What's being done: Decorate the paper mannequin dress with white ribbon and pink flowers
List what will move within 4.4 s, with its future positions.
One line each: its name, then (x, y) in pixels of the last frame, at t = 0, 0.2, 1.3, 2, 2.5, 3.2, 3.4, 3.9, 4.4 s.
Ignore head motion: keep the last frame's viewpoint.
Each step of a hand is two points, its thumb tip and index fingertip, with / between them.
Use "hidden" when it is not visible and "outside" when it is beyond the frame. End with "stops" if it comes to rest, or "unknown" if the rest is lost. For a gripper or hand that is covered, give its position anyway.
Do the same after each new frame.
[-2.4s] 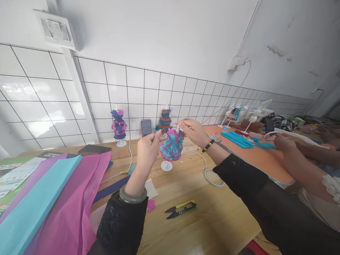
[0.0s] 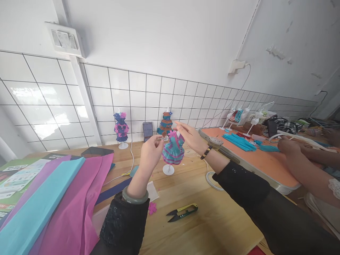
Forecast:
yellow and black thread snips: (182, 212) (182, 212) (182, 212) (182, 197) (178, 194) (178, 195) (180, 195) (185, 195) (185, 195)
left hand: (163, 141)/(163, 138) (163, 141)/(163, 138) (162, 135)/(162, 135) (153, 175)/(152, 171) (151, 190)/(148, 198) unknown
right hand: (178, 126)/(174, 121) (181, 127)/(177, 123) (187, 226)/(176, 201) (185, 203)/(183, 197) (180, 196)/(176, 191) (175, 189)/(177, 194) (169, 197)/(162, 194) (159, 205)/(149, 198) (166, 194)/(158, 188)

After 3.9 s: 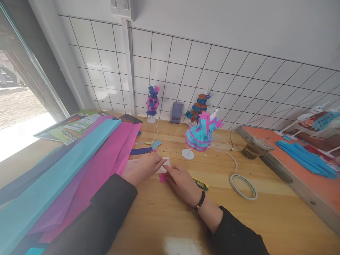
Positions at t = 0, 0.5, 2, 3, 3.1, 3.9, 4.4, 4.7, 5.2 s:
narrow white ribbon strip: (234, 160) (234, 160) (203, 174) (185, 169) (186, 170) (189, 174) (194, 175) (193, 174) (189, 174)
left hand: (165, 161)/(160, 166) (163, 160)/(160, 166) (170, 160)/(168, 165) (184, 177)/(184, 178) (183, 175)/(183, 179) (187, 183)/(184, 188) (186, 183)/(185, 185) (187, 180)/(185, 183) (189, 181)/(186, 188)
right hand: (169, 177)/(162, 168) (178, 171)/(172, 164) (209, 169)/(206, 170) (197, 169)/(191, 165) (197, 170)/(190, 166) (201, 168)/(197, 157) (204, 167)/(199, 161) (199, 174)/(198, 180) (191, 175)/(189, 182)

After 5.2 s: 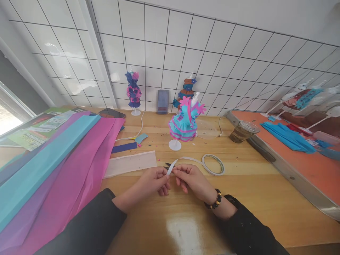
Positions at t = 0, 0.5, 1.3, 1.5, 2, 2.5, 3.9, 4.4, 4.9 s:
yellow and black thread snips: (168, 166) (168, 166) (168, 166) (168, 166) (168, 166) (168, 166) (168, 166) (168, 166) (184, 173)
narrow white ribbon strip: (172, 168) (172, 177) (180, 177) (180, 177) (179, 175) (182, 172) (177, 187) (176, 186) (178, 174)
left hand: (173, 176)/(171, 183) (176, 169)/(181, 179) (187, 175)/(185, 176) (187, 174)/(184, 177) (184, 176)/(184, 175) (184, 174)/(182, 174) (184, 176)/(181, 173) (184, 177)/(181, 173) (182, 171)/(177, 166)
right hand: (173, 169)/(173, 176) (173, 175)/(177, 184) (184, 186)/(196, 195) (187, 179)/(189, 184) (186, 172)/(183, 177) (186, 170)/(186, 174) (185, 169)/(186, 177) (191, 161)/(188, 161) (186, 176)/(189, 182)

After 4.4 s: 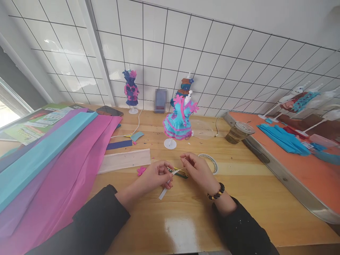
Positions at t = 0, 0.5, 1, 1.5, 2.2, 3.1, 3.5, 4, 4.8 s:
yellow and black thread snips: (180, 174) (175, 170) (179, 176) (205, 197) (185, 182) stops
narrow white ribbon strip: (167, 183) (170, 172) (170, 175) (171, 178) (171, 183) stops
left hand: (176, 175)/(173, 171) (173, 169)/(170, 164) (174, 170)/(173, 172) (175, 171)/(171, 174) (175, 172)/(173, 177) (174, 171)/(172, 176) (173, 171)/(172, 175) (172, 170)/(172, 175) (172, 168)/(171, 171)
right hand: (183, 159)/(181, 160) (178, 174)/(181, 180) (188, 183)/(182, 183) (213, 199)/(206, 196) (188, 186)/(192, 187) (187, 184)/(192, 187) (187, 183)/(192, 187) (186, 186)/(189, 184) (187, 189)/(188, 183)

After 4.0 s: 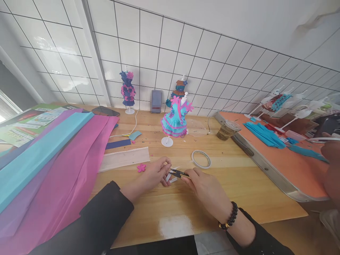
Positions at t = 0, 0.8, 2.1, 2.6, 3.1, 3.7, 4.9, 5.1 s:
yellow and black thread snips: (182, 174) (182, 175) (183, 182) (178, 186) (178, 186) stops
narrow white ribbon strip: (169, 176) (169, 176) (176, 176) (173, 174) (166, 173) (156, 169) stops
left hand: (171, 164)/(170, 169) (170, 162)/(169, 166) (172, 176)/(172, 156) (171, 174)/(171, 153) (168, 161)/(169, 153) (155, 152)/(159, 149) (160, 157)/(165, 153) (161, 158)/(166, 154)
right hand: (184, 178)/(186, 177) (185, 180)/(185, 175) (194, 188)/(185, 183) (190, 192)/(181, 186) (184, 188)/(179, 183) (169, 148)/(165, 146) (167, 152)/(166, 154) (167, 152)/(166, 152)

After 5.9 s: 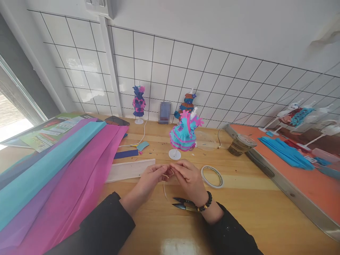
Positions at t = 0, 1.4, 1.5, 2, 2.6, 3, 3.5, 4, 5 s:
left hand: (168, 167)/(173, 173) (164, 162)/(170, 166) (162, 161)/(168, 163) (163, 161)/(170, 167) (161, 160)/(168, 161) (163, 161)/(170, 162) (167, 162)/(172, 168) (167, 162)/(173, 166) (157, 157)/(167, 159)
right hand: (176, 169)/(169, 167) (173, 172)/(165, 163) (173, 171)/(166, 162) (172, 172)/(165, 164) (172, 172)/(165, 166) (173, 171)/(167, 162) (171, 173)/(165, 164) (172, 171)/(168, 162) (179, 166)/(176, 155)

